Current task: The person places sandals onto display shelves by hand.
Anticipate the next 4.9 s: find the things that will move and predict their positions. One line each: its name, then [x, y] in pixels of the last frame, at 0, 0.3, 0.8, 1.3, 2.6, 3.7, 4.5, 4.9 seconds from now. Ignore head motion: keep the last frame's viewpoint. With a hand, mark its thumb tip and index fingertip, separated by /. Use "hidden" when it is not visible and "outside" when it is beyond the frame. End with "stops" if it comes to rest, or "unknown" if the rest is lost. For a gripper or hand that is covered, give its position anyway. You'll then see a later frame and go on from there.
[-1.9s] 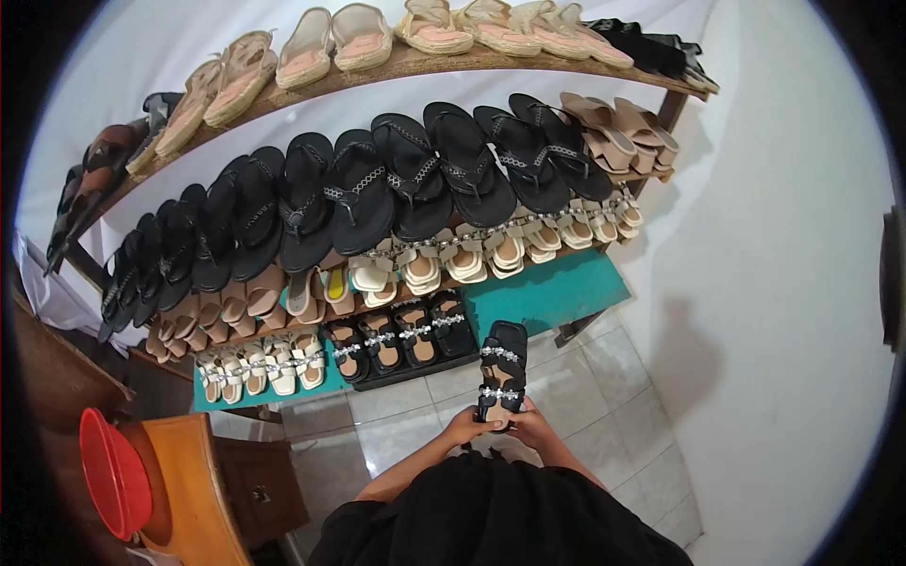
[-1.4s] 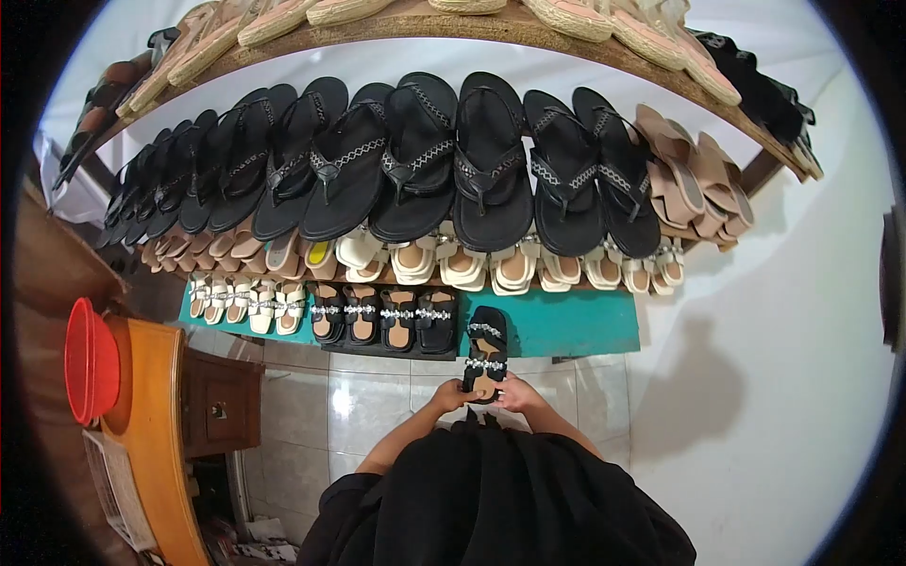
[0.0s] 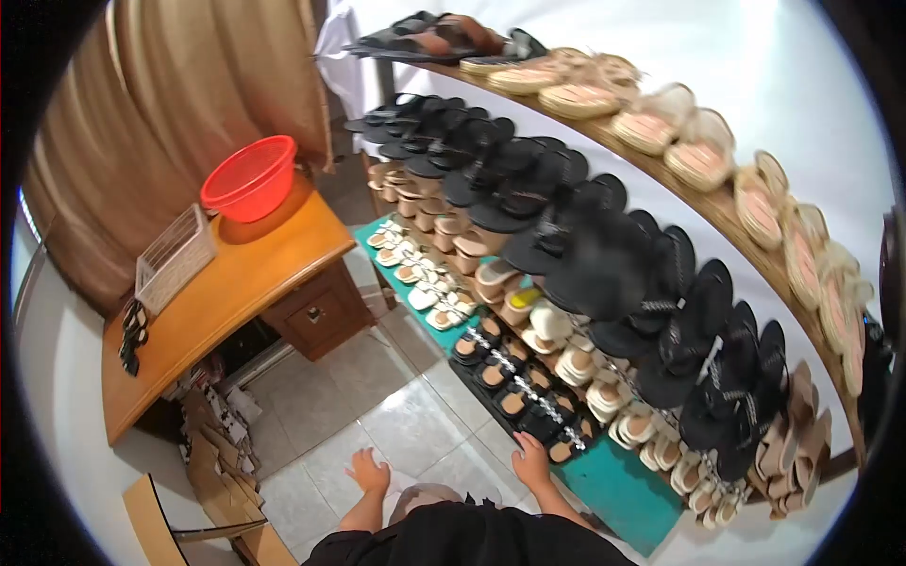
black jeweled slide sandal: [136, 313] [136, 313] [136, 313] [136, 313] [129, 310] [138, 337] [187, 311] [211, 304]
left hand: [384, 464]/[372, 450] [315, 453]/[295, 435] [227, 428]/[216, 421] [169, 379]/[160, 380] [130, 308]/[123, 302] [133, 352]/[130, 349] [142, 328]/[136, 320] [140, 335]/[129, 336]
right hand: [516, 451]/[517, 434] [424, 414]/[420, 393] [261, 359]/[254, 345] [195, 304]/[191, 297] [143, 313]/[143, 309] [145, 331]/[148, 332] [185, 314]/[188, 314] [211, 312]/[214, 311]

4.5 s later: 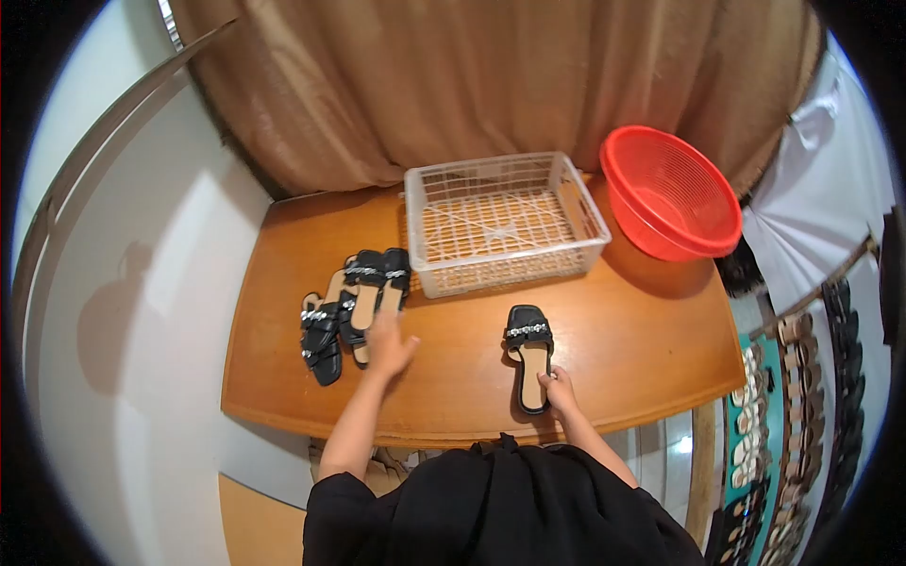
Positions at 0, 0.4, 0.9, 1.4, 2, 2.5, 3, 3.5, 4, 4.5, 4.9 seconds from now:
black jeweled slide sandal: [529, 354] [582, 370] [586, 361] stops
black jeweled slide sandal: [367, 286] [365, 286] [382, 311] [523, 339] [558, 388] [517, 380] [506, 376] stops
left hand: [413, 339]/[399, 314] [383, 322]/[349, 308] [395, 336]/[397, 340] [526, 404]/[509, 371] [526, 396]/[562, 340] [503, 388]/[510, 357] [490, 388]/[498, 354] [489, 396]/[493, 355] [484, 387]/[492, 356] [485, 387]/[492, 356] [489, 385]/[488, 348]
right hand: [539, 373]/[539, 369] [590, 393]/[589, 389] [566, 385]/[584, 362] [520, 370]/[522, 349] [576, 398]/[559, 374] [538, 380]/[529, 362] [497, 396]/[504, 352] [502, 390]/[503, 356] [510, 378]/[504, 356] [509, 368]/[506, 356] [512, 351]/[515, 353]

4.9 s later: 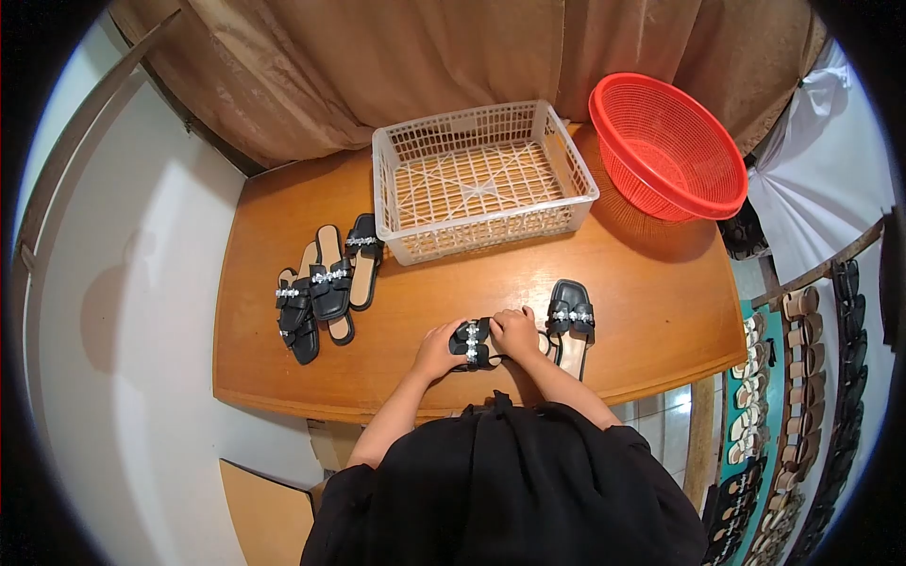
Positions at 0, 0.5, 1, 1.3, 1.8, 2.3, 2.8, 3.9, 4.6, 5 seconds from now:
black jeweled slide sandal: [571, 330] [571, 330] [571, 330] [571, 330] [569, 338] [571, 341] [601, 317] [514, 339] [511, 336] [520, 334]
black jeweled slide sandal: [481, 344] [481, 345] [478, 344] [485, 348] [490, 348] [489, 349] [490, 348] [470, 353] [472, 354] [489, 363]
left hand: [467, 359]/[464, 319] [464, 330]/[460, 325] [463, 323]/[455, 323] [462, 330]/[456, 327] [445, 332]/[440, 324] [477, 381]/[466, 330] [476, 377]/[461, 328] [466, 383]/[459, 331] [469, 383]/[459, 333] [492, 393]/[470, 352]
right hand: [491, 322]/[495, 324] [493, 324]/[496, 320] [492, 321]/[497, 321] [510, 327]/[510, 319] [578, 339]/[600, 313] [580, 332]/[587, 309] [617, 320]/[629, 311] [529, 332]/[543, 317] [530, 329]/[546, 308] [541, 346]/[551, 330]

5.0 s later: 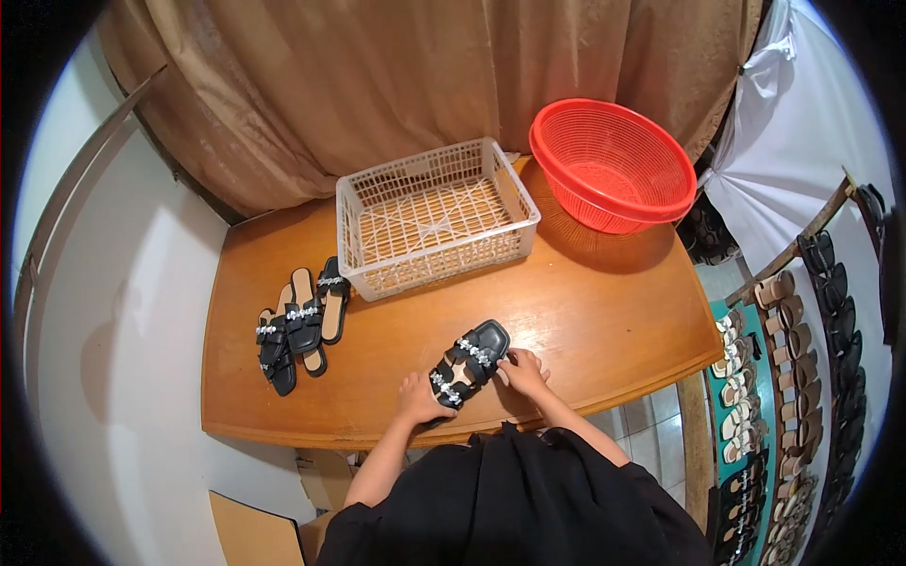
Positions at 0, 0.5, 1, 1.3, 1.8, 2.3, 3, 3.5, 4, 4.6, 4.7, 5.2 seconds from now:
black jeweled slide sandal: [477, 355] [533, 342] [601, 365] [637, 456] outside outside outside outside outside outside outside hidden
black jeweled slide sandal: [449, 385] [528, 376] [588, 413] [608, 497] outside outside outside outside outside outside outside hidden
left hand: [453, 412]/[430, 375] [530, 396]/[522, 377] [551, 401]/[563, 394] [579, 478]/[590, 467] outside outside outside outside outside outside outside outside
right hand: [498, 365]/[509, 350] [515, 387]/[524, 360] [576, 418]/[594, 391] [592, 497]/[617, 474] outside outside outside outside outside outside outside outside

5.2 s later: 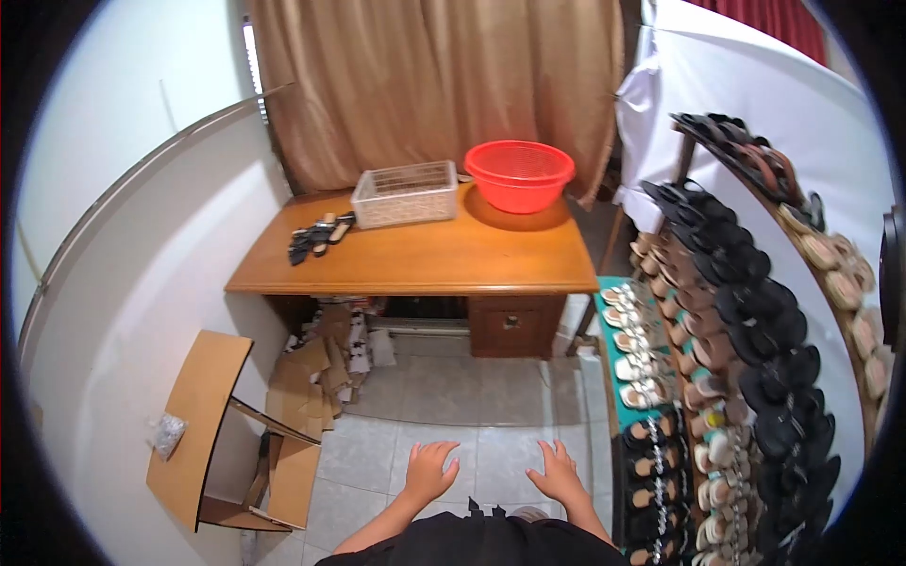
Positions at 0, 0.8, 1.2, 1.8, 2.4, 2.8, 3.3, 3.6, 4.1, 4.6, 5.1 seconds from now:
black jeweled slide sandal: [321, 231] [321, 231] [321, 231] [319, 222] [300, 187] [308, 186] [314, 179] [323, 194] [323, 197] [316, 190] [316, 190]
left hand: [459, 462]/[459, 447] [356, 303]/[355, 300] [316, 290]/[315, 290] [319, 238]/[314, 248] [305, 198]/[302, 197] [325, 206]/[325, 206] [308, 238]/[294, 231] [311, 234]/[301, 225] [343, 238]/[335, 227] [335, 242]/[326, 233] [336, 237]/[325, 221]
right hand: [529, 472]/[544, 443] [412, 282]/[409, 273] [377, 261]/[377, 256] [340, 240]/[343, 237] [341, 220]/[347, 210] [330, 219]/[334, 216] [337, 212]/[342, 213] [351, 228]/[357, 230] [358, 247]/[372, 237] [365, 249]/[377, 242] [347, 226]/[358, 222]

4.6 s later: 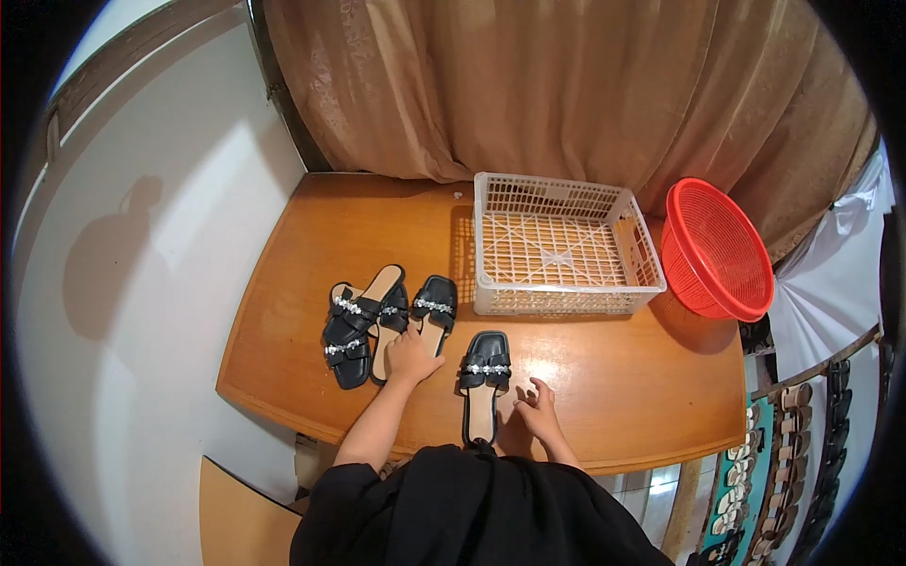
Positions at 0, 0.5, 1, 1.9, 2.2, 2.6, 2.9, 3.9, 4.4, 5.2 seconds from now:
black jeweled slide sandal: [484, 385] [484, 385] [495, 399] [549, 392] [565, 391] [577, 391] stops
black jeweled slide sandal: [432, 318] [472, 352] [558, 392] [579, 398] [577, 398] [596, 395] [604, 393] [608, 397] [599, 400] [621, 410]
left hand: [440, 361]/[410, 329] [473, 406]/[444, 369] [506, 431]/[503, 405] [541, 413]/[523, 388] [552, 414]/[535, 388] [563, 402]/[549, 383] [582, 375]/[583, 379] [606, 384]/[612, 374] [597, 380]/[601, 375] [593, 409]/[582, 377]
right hand: [516, 402]/[532, 379] [510, 403]/[521, 373] [586, 372]/[579, 371] [588, 411]/[604, 374] [594, 397]/[600, 373] [618, 390]/[621, 371] [636, 384]/[636, 368] [636, 397]/[644, 366] [653, 391]/[639, 364] [642, 395]/[636, 388]

